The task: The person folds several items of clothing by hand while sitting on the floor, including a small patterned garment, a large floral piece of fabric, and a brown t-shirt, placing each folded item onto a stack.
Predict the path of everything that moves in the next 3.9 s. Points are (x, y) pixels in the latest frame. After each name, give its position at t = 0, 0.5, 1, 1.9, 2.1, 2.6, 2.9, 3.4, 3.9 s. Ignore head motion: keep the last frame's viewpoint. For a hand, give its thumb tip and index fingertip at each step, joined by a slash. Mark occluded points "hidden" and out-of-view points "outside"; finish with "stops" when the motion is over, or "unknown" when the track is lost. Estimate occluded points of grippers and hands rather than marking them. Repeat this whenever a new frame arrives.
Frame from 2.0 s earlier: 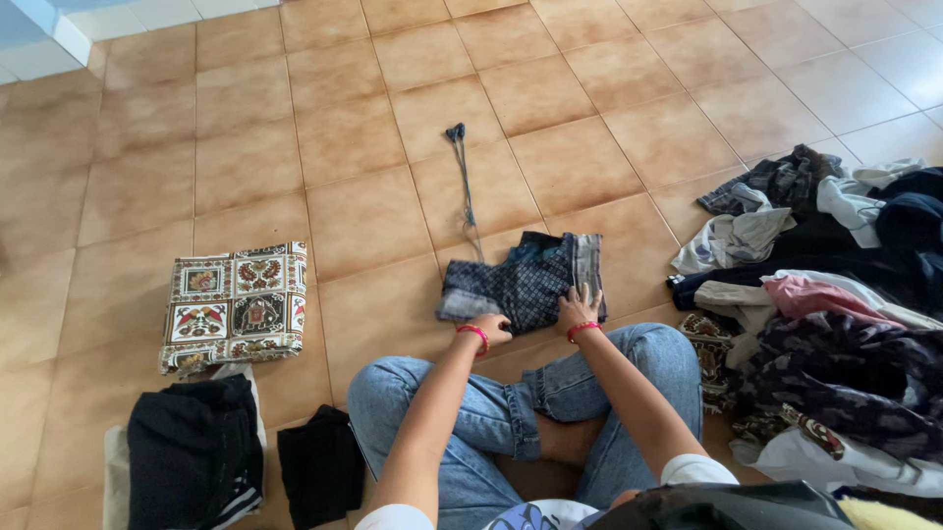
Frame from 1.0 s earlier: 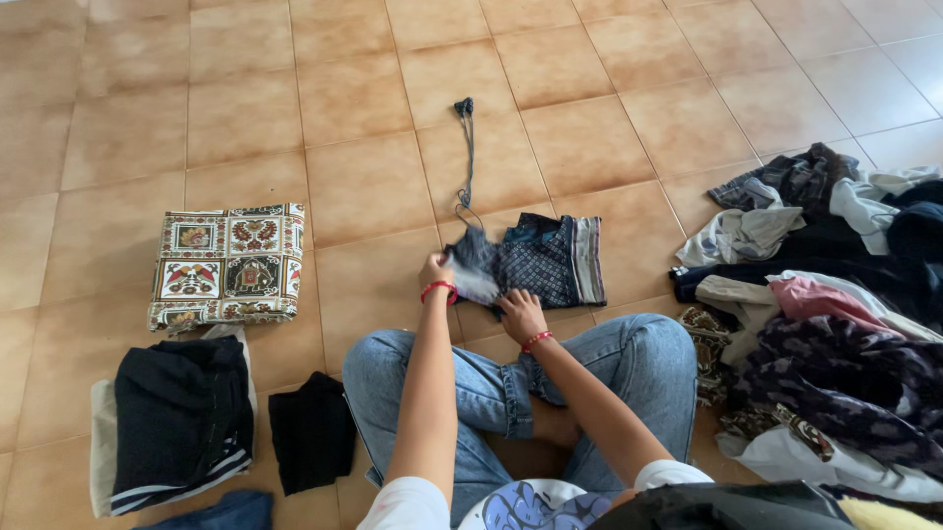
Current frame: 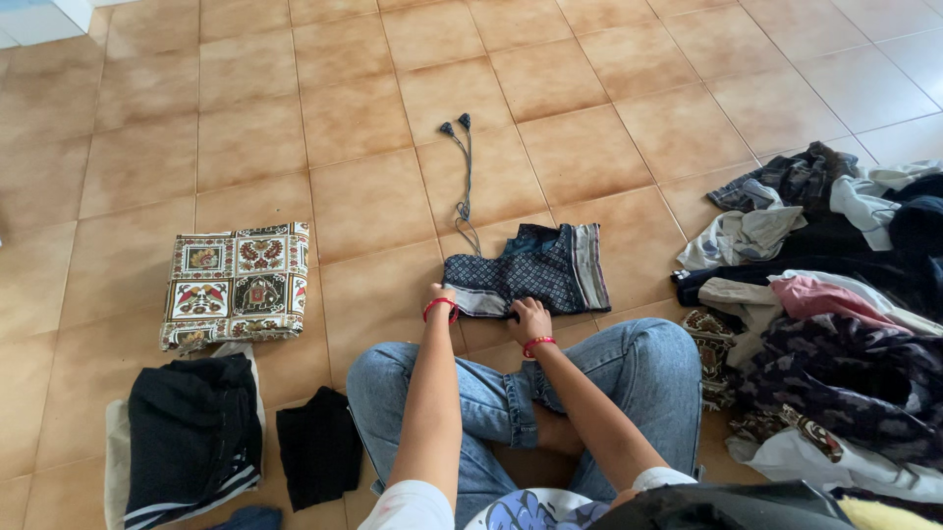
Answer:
left hand: (453, 285)/(449, 288) (456, 287)/(447, 294) (499, 267)/(502, 270) (528, 324)/(518, 320) (516, 332)/(509, 312) (505, 328)/(501, 315) (517, 340)/(510, 326) (505, 340)/(501, 332) (535, 349)/(523, 305)
right hand: (509, 320)/(510, 309) (504, 335)/(499, 304) (531, 272)/(512, 276) (561, 293)/(573, 288) (562, 293)/(577, 296) (561, 287)/(570, 290) (576, 286)/(584, 290) (575, 300)/(580, 289) (508, 269)/(521, 250)

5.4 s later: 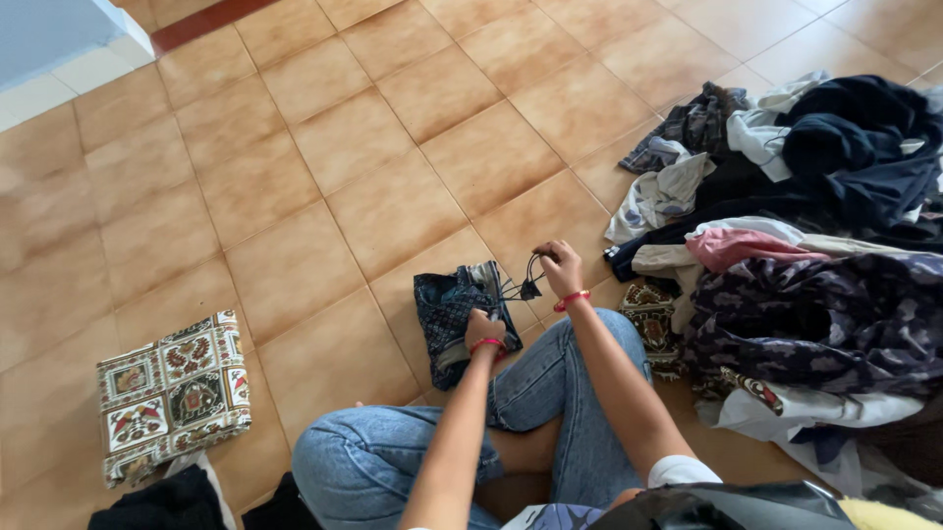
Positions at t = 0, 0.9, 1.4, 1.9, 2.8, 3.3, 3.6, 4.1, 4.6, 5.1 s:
small navy patterned blouse with tassel strings: (460, 317) (429, 360) (412, 360) (444, 346) (446, 332) (419, 349) (332, 410) outside outside outside
left hand: (504, 314)/(486, 309) (375, 340)/(381, 343) (364, 336)/(369, 339) (447, 316)/(440, 295) (439, 328)/(419, 332) (427, 329)/(412, 330) (354, 354)/(331, 343) outside outside outside
right hand: (545, 257)/(538, 251) (511, 240)/(504, 236) (460, 315)/(455, 311) (515, 286)/(516, 279) (485, 318)/(502, 299) (461, 326)/(463, 329) (409, 347)/(401, 352) (247, 475)/(234, 451) (241, 487)/(228, 470) (230, 504)/(216, 488)

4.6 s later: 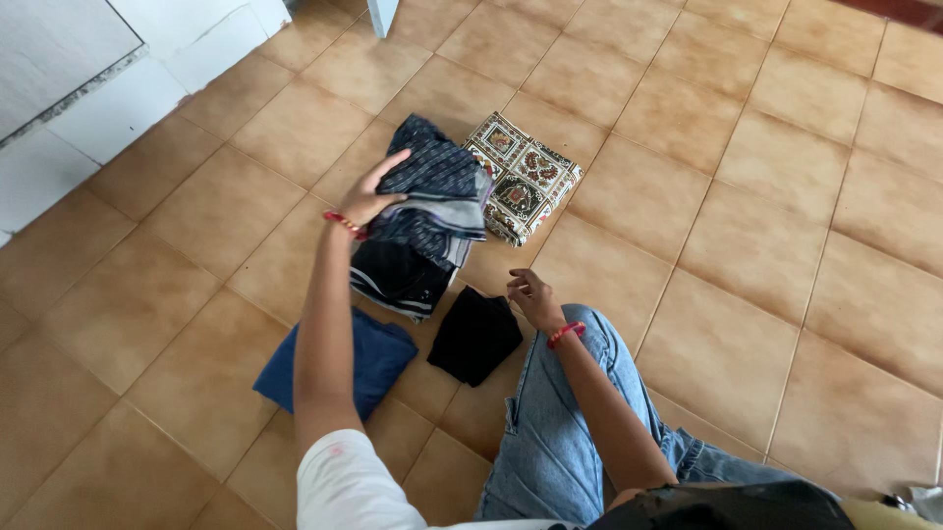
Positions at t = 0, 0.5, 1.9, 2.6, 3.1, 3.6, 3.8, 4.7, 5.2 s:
small navy patterned blouse with tassel strings: (432, 196) (409, 229) (471, 269) stops
large purple floral garment: outside outside outside outside outside outside (816, 411) (813, 356) (773, 326)
left hand: (408, 200)/(407, 152) (375, 245)/(360, 196) (695, 362)/(699, 338) (715, 378)/(719, 365) (789, 476)/(799, 449) (722, 313)/(750, 311) (592, 247)/(618, 224) (822, 300)/(829, 282) (689, 413)/(697, 395)
right hand: (511, 291)/(513, 273) (503, 292)/(504, 274) (827, 523)/(851, 523) outside outside (832, 517)/(922, 525) outside (875, 459)/(905, 449) (849, 445)/(894, 445)

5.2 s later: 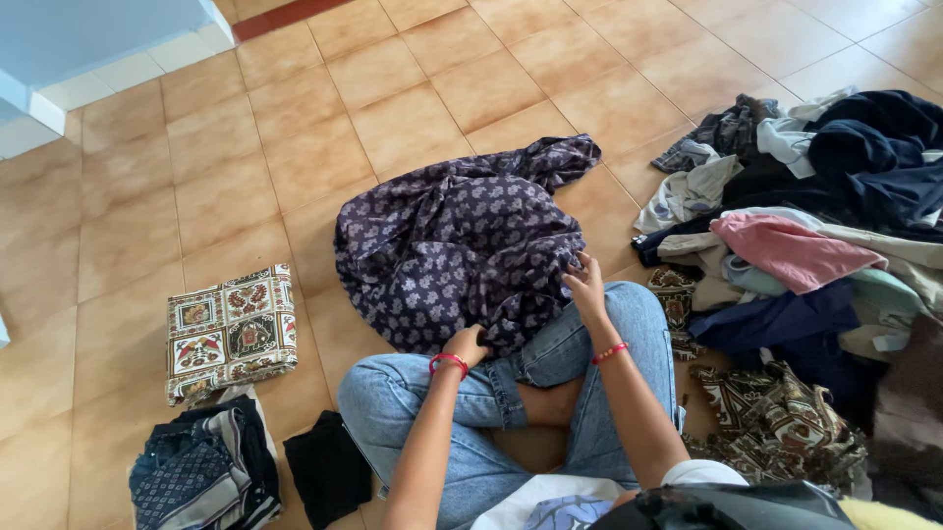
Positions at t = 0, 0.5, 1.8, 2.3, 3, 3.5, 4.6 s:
large purple floral garment: (460, 250) (457, 245) (492, 255) (477, 282) (507, 271) (501, 268) (443, 249)
left hand: (489, 348)/(485, 329) (423, 306)/(424, 301) (468, 301)/(463, 291) (267, 234)/(271, 219) (419, 309)/(400, 302) (401, 304)/(394, 308) (358, 223)/(353, 213)
right hand: (562, 271)/(578, 245) (537, 286)/(541, 286) (711, 253)/(701, 221) (677, 262)/(648, 248) (739, 269)/(722, 252) (686, 269)/(684, 260) (555, 278)/(563, 278)

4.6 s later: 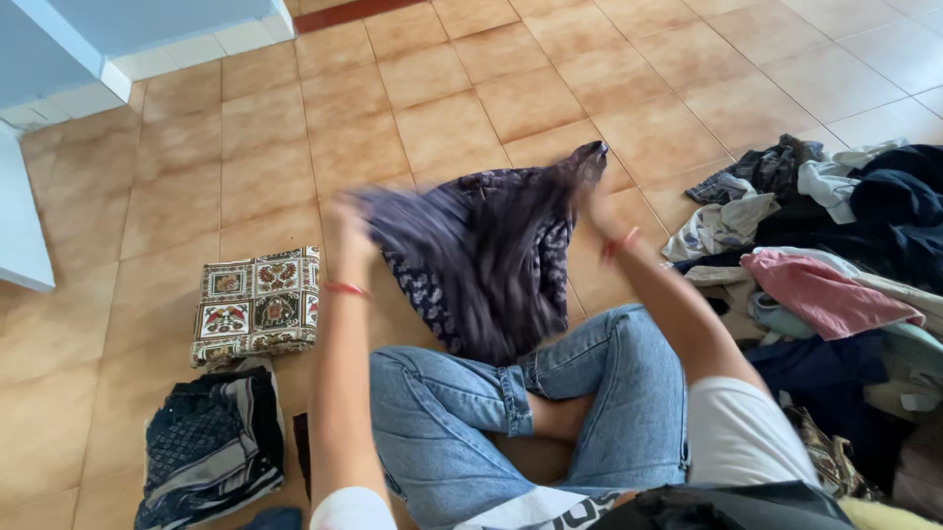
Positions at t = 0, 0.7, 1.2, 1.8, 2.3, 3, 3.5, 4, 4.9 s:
large purple floral garment: (479, 258) (491, 249) (477, 227) (442, 84) (465, 163) (468, 205) (478, 273) (466, 269) (457, 200)
left hand: (400, 223)/(397, 213) (380, 383)/(371, 380) (474, 342)/(483, 341) (198, 126)/(180, 116) (196, 298)/(202, 284) (298, 323)/(295, 315) (276, 415)/(284, 402) (353, 303)/(366, 309) (352, 300)/(343, 302)
right hand: (586, 299)/(594, 300) (666, 297)/(670, 300) (561, 323)/(545, 329) (701, 12)/outside (758, 133)/(752, 110) (687, 228)/(677, 215) (757, 279)/(743, 280) (646, 234)/(640, 241) (618, 237)/(622, 234)

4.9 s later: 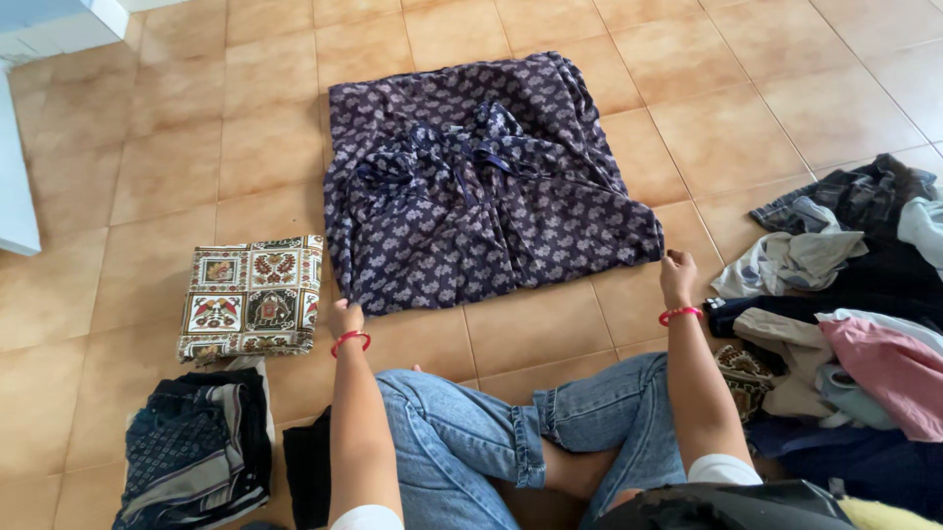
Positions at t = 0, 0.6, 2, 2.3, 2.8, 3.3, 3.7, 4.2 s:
large purple floral garment: (479, 191) (476, 189) (539, 297) (544, 298) (541, 299) (538, 295) stops
left hand: (356, 296)/(347, 296) (352, 304)/(346, 305) (370, 264)/(358, 249) (399, 287)/(378, 274) (379, 284)/(373, 284) (379, 302)/(373, 304) (396, 318)/(388, 314) (392, 328)/(388, 321)
right hand: (663, 248)/(667, 243) (643, 256)/(659, 239) (752, 239)/(752, 247) (735, 257)/(737, 262) (742, 262)/(738, 270) (747, 267)/(731, 273) stops

